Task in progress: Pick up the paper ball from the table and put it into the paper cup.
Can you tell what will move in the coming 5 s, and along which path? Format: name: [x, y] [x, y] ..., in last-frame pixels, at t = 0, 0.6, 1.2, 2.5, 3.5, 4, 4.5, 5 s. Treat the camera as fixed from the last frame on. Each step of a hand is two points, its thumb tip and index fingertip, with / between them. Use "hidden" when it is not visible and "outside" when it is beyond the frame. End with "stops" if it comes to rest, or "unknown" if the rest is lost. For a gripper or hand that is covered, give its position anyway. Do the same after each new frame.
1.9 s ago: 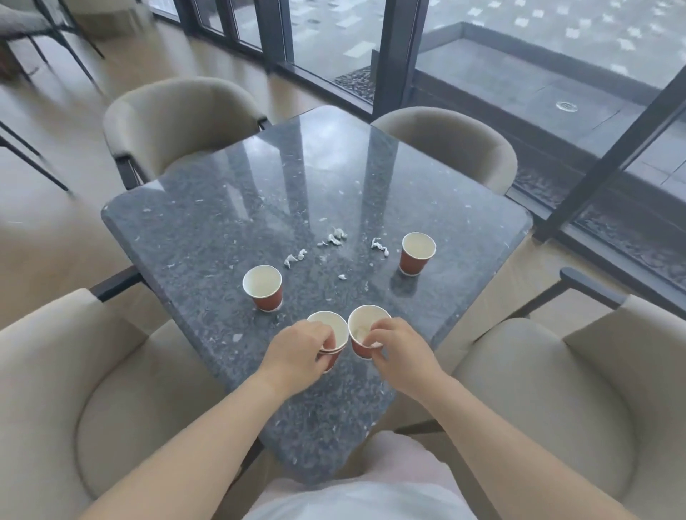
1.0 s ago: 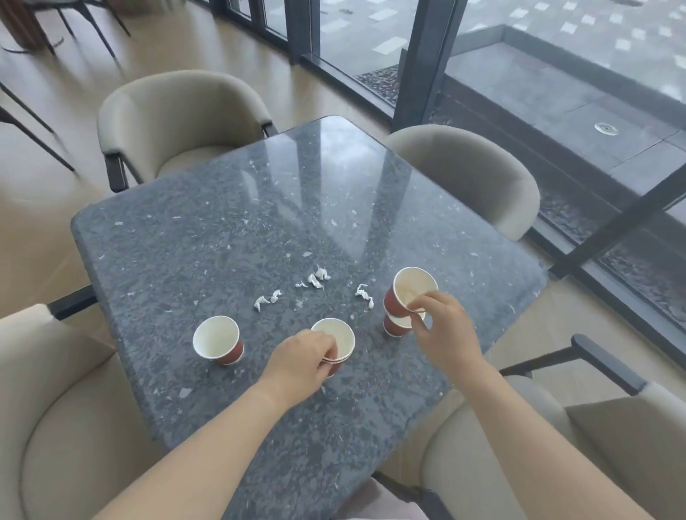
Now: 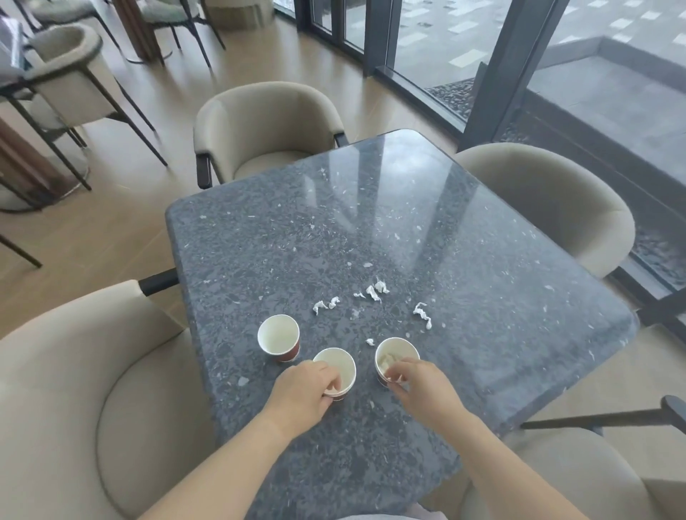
red paper cup: [280, 338] [280, 338] hidden hidden hidden hidden [294, 367] [318, 359]
twisted white paper scrap: [326, 306] [326, 306] [326, 306] hidden [324, 329] hidden hidden hidden
crumpled white paper wad: [376, 289] [376, 289] [376, 289] [374, 297] [371, 316] [372, 352] [337, 374] [354, 381]
left hand: [333, 388]/[338, 380] [333, 349]/[333, 347] [309, 319]/[305, 324] [338, 295]/[335, 307] [333, 318]/[324, 320] [315, 345]/[310, 341] [294, 374]/[295, 340] [321, 374]/[325, 332]
right hand: [390, 381]/[386, 377] [380, 343]/[375, 338] [343, 312]/[338, 306] [369, 305]/[372, 277] [364, 313]/[359, 311] [362, 349]/[356, 348] [335, 374]/[324, 355] [388, 358]/[374, 345]

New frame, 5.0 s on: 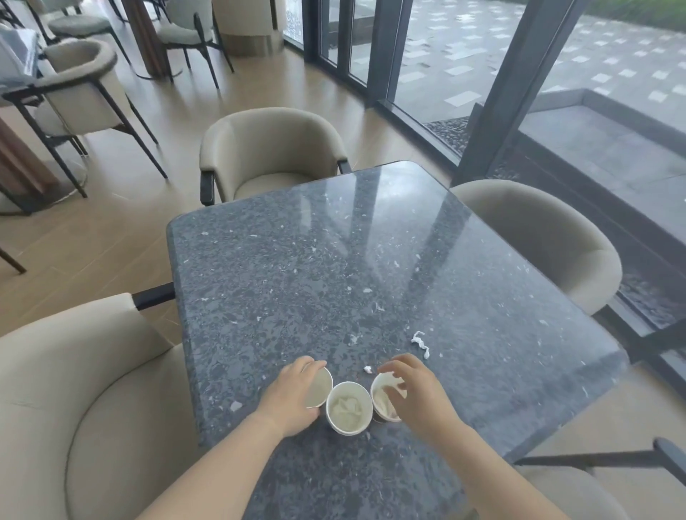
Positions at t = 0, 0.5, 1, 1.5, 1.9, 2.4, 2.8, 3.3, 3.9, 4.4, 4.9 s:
red paper cup: [349, 409] [349, 409] [349, 409] [349, 409] [349, 409] [349, 409] [349, 409] [349, 409] [348, 378] [370, 374] [377, 385]
red paper cup: [317, 386] [335, 342] [336, 335] [336, 335] [336, 335] [336, 335] [336, 335] [336, 335] [336, 335] [337, 336] [344, 309]
crumpled white paper wad: [348, 411] [348, 411] [348, 411] [348, 411] [348, 411] [348, 411] [348, 411] [348, 411] [349, 384] [375, 378] [380, 371]
twisted white paper strip: [420, 344] [420, 344] [420, 344] [420, 344] [420, 344] [404, 351] [341, 318] hidden hidden hidden hidden
tiny white paper ball: [368, 369] [368, 369] [368, 369] [367, 367] [383, 350] hidden hidden hidden hidden hidden hidden
left hand: [319, 402]/[324, 358] [334, 360]/[339, 319] [331, 366]/[329, 318] [343, 356]/[338, 319] [337, 354]/[343, 322] [349, 355]/[352, 315] [335, 357]/[326, 315] [335, 371]/[332, 343] [332, 371]/[337, 350] [331, 352]/[338, 336] [337, 322]/[340, 321]
right hand: [388, 388]/[375, 374] [403, 357]/[394, 346] [380, 345]/[373, 338] [367, 368]/[362, 361] [379, 350]/[377, 351] [410, 355]/[407, 356] [343, 326]/[345, 321] [357, 362]/[359, 352] [362, 363]/[357, 365] [386, 359]/[383, 358] [387, 347]/[391, 337]

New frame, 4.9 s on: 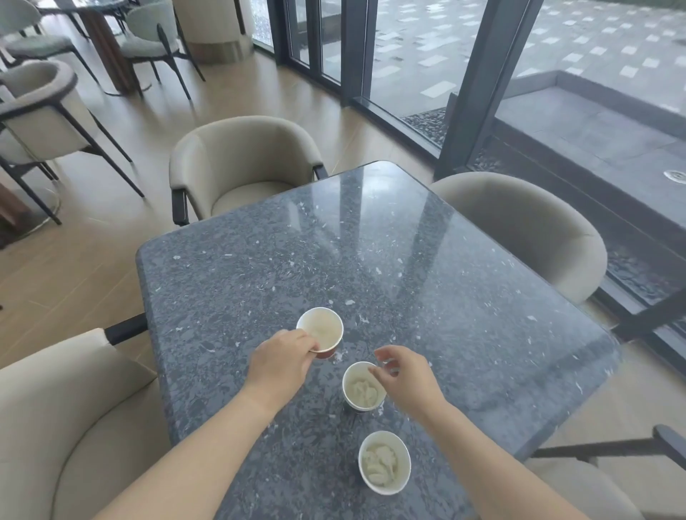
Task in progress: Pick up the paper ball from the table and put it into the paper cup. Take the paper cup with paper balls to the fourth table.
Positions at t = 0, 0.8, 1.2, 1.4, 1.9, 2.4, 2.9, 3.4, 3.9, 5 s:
red paper cup: [363, 387] [363, 387] [363, 387] [363, 387] [342, 416] [347, 417] [328, 431] [297, 464] outside hidden
red paper cup: [384, 462] [384, 462] [384, 462] [383, 460] [385, 452] [385, 454] [378, 441] [340, 448] outside hidden
red paper cup: hidden hidden hidden hidden hidden hidden [370, 474] [329, 493] outside hidden
red paper cup: [320, 331] [371, 388] [370, 385] [364, 389] [345, 391] [348, 396] [326, 398] [279, 431] outside hidden
left hand: [314, 346]/[318, 344] [363, 401]/[366, 400] [365, 408]/[369, 395] [357, 410]/[362, 403] [328, 413]/[344, 387] [330, 419]/[337, 411] [322, 422]/[322, 408] [285, 454]/[286, 438] outside unknown
right hand: [370, 367]/[374, 354] [414, 412]/[412, 394] [399, 440]/[404, 430] [397, 444]/[397, 436] [400, 437]/[399, 421] [368, 476]/[388, 421] [383, 465]/[379, 457] [344, 471]/[340, 461] outside unknown

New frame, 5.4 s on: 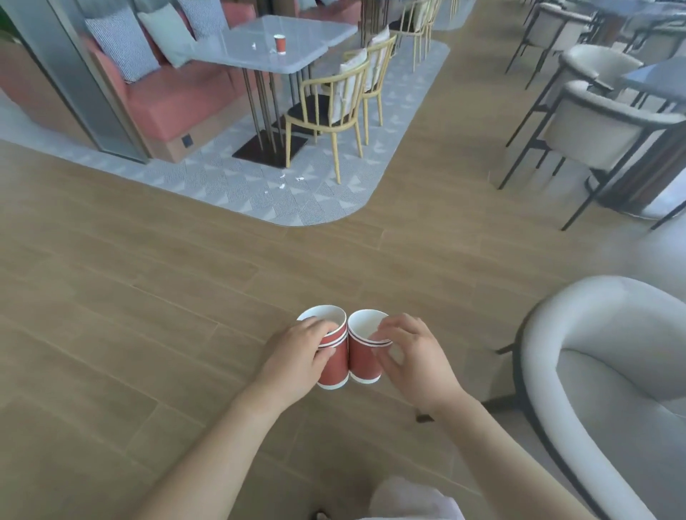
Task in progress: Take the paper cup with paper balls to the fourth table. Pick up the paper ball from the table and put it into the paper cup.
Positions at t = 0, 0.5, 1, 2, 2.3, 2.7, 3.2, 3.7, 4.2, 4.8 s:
red paper cup: [333, 366] [295, 251] [266, 156] [227, 71] [231, 45] [234, 22] [237, 20] [251, 30] [258, 35] [259, 30]
red paper cup: [369, 331] [326, 235] [287, 151] [244, 71] [247, 48] [248, 24] [253, 24] [266, 32] [272, 37] [272, 40]
red paper cup: [364, 363] [318, 250] [284, 160] [241, 75] [244, 51] [244, 27] [247, 26] [261, 33] [266, 36] hidden
red paper cup: [325, 324] [291, 228] [261, 142] [227, 65] [231, 40] [236, 16] [241, 16] [252, 28] [262, 34] [262, 36]
left hand: [332, 342]/[337, 327] [296, 240]/[300, 230] [264, 148]/[267, 143] [228, 68]/[231, 65] [232, 43]/[235, 39] [235, 20]/[238, 15] [239, 18]/[241, 15] [250, 30]/[250, 29] [256, 35]/[258, 36] [264, 26]/[263, 28]
right hand: [381, 344]/[377, 336] [331, 241]/[328, 239] [292, 153]/[290, 151] [247, 73]/[245, 70] [249, 49]/[247, 47] [249, 24]/[248, 23] [252, 25]/[251, 22] [263, 31]/[265, 33] [268, 35]/[269, 37] [269, 30]/[271, 30]

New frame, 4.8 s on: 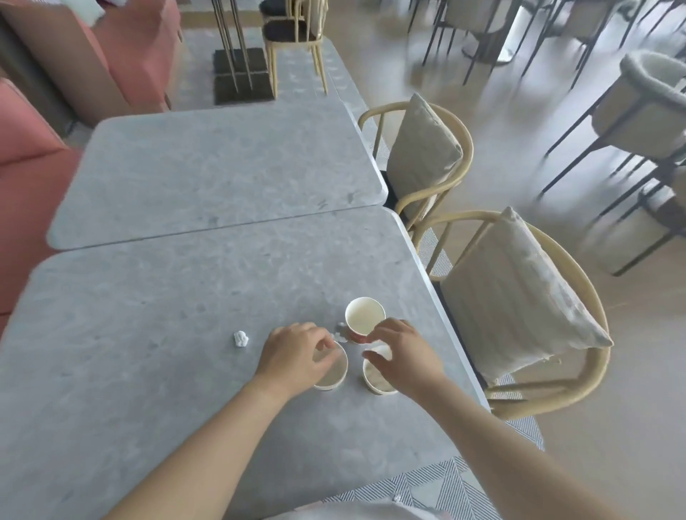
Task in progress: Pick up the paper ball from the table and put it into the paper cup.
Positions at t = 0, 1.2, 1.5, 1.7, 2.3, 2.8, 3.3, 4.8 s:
red paper cup: [364, 318] [366, 319] [381, 319] [387, 319] [389, 319] [389, 319] [389, 319] [409, 335]
white paper ball: [241, 339] [316, 318] [339, 321] [341, 323] hidden hidden hidden hidden
crumpled white paper scrap: [340, 337] [340, 337] [340, 337] [338, 336] [338, 322] [329, 343] [325, 367] hidden
left hand: [339, 347]/[328, 346] [320, 320]/[324, 316] [339, 327]/[345, 315] [342, 342]/[354, 317] [339, 321]/[338, 318] [339, 349]/[343, 336] [344, 319]/[350, 315] [338, 356]/[342, 346]
right hand: [364, 351]/[363, 340] [373, 315]/[369, 294] [400, 317]/[392, 304] [405, 317]/[401, 305] [408, 317]/[409, 307] [408, 329]/[410, 316] [406, 323]/[406, 310] [415, 350]/[410, 351]

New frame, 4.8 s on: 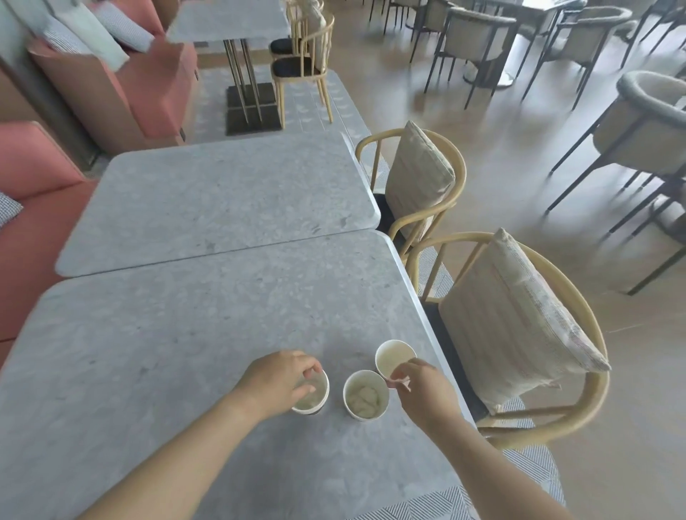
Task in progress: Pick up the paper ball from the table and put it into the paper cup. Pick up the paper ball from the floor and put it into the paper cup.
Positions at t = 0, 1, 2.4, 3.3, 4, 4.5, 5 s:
red paper cup: hidden [325, 381] [349, 385] [349, 385] hidden hidden hidden
red paper cup: [367, 396] [362, 350] [396, 371] [396, 371] hidden hidden hidden
red paper cup: [311, 390] [314, 355] [347, 367] [347, 367] hidden hidden hidden
left hand: [315, 382]/[320, 372] [317, 377]/[315, 373] [399, 448]/[392, 430] outside outside [393, 505]/[395, 496] [375, 513]/[377, 507]
right hand: [396, 376]/[392, 377] [372, 369]/[369, 367] [434, 444]/[425, 419] outside outside [417, 513]/[415, 506] [408, 517]/[405, 507]

